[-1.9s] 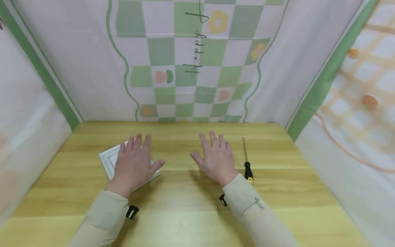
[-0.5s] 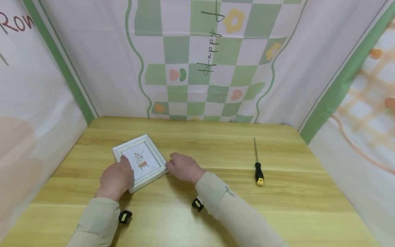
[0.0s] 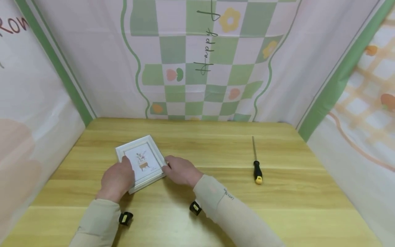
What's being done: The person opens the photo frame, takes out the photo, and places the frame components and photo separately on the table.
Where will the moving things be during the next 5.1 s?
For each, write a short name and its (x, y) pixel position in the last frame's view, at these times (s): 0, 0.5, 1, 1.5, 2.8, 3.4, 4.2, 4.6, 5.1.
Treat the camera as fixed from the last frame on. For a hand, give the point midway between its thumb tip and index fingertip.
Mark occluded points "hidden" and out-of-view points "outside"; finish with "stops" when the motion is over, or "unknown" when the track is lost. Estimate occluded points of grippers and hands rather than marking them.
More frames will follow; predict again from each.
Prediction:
white photo frame: (142, 163) (147, 162) (154, 163) (157, 162) (171, 164) (179, 163) (192, 162) (194, 164) (200, 165)
left hand: (133, 163) (136, 163) (143, 164) (148, 164) (162, 166) (172, 156) (193, 154) (193, 154) (197, 149)
right hand: (172, 168) (174, 161) (182, 160) (185, 160) (191, 158) (196, 154) (201, 151) (199, 151) (197, 151)

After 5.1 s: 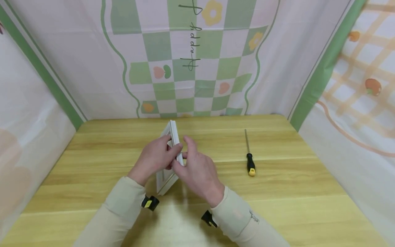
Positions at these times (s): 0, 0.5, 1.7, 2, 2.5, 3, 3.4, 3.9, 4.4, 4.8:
white photo frame: (170, 158) (174, 157) (175, 158) (175, 158) (176, 159) (176, 160) (175, 161) (176, 162) (176, 164) (177, 166)
left hand: (188, 145) (190, 146) (181, 145) (178, 147) (176, 150) (173, 152) (170, 155) (168, 159) (167, 165) (167, 168)
right hand: (188, 147) (184, 150) (191, 153) (198, 158) (204, 168) stops

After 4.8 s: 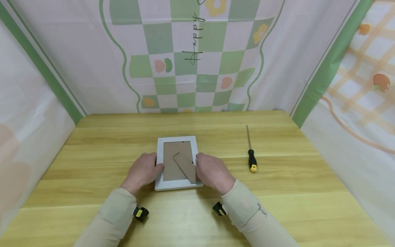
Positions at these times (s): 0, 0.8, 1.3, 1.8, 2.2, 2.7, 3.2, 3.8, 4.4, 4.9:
black and yellow screwdriver: (251, 150) (251, 150) (251, 150) (251, 150) (251, 150) (243, 145) (244, 143) (224, 139) (207, 149) (201, 154)
left hand: (168, 164) (175, 166) (177, 168) (176, 168) (177, 167) (178, 166) stops
right hand: (207, 166) (208, 165) (221, 152) (247, 147) (258, 156) (259, 158) (259, 150) (239, 142) (225, 153) (219, 159)

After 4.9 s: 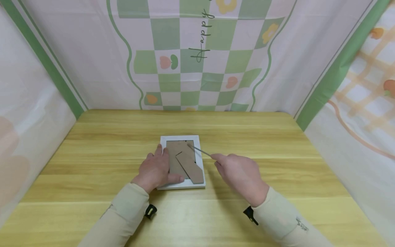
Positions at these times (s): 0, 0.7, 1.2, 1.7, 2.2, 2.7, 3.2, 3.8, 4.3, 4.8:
black and yellow screwdriver: (212, 156) (206, 156) (206, 157) (207, 149) (208, 141) (209, 136) (208, 150) (207, 144) (208, 137) (205, 129)
right hand: (223, 160) (218, 160) (218, 160) (218, 156) (218, 143) (219, 139) (222, 155) (233, 149) (221, 140) (219, 133)

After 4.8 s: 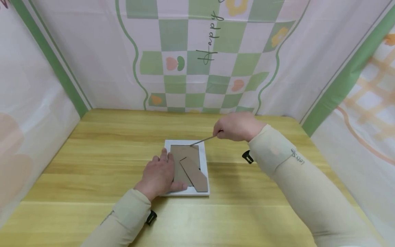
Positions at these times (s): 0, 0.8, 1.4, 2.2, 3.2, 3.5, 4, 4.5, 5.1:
black and yellow screwdriver: (215, 136) (216, 130) (218, 132) (219, 134) (212, 125) (214, 129) (220, 135) (223, 138) (216, 145)
right hand: (225, 137) (225, 130) (227, 132) (227, 135) (223, 123) (227, 129) (235, 138) (235, 143) (226, 153)

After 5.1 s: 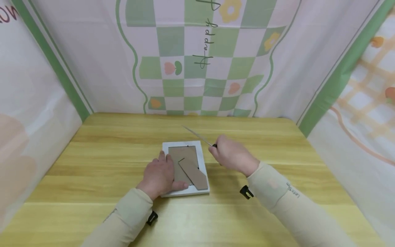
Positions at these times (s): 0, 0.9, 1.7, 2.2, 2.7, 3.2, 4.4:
white photo frame: (184, 167) (185, 165) (185, 164) (187, 164) (188, 163) (191, 163) (192, 163)
black and yellow screwdriver: (213, 145) (210, 155) (210, 153) (211, 149) (213, 146) (213, 145) (213, 149)
left hand: (186, 170) (187, 175) (187, 185) (188, 181) (193, 191) (195, 194) (186, 179)

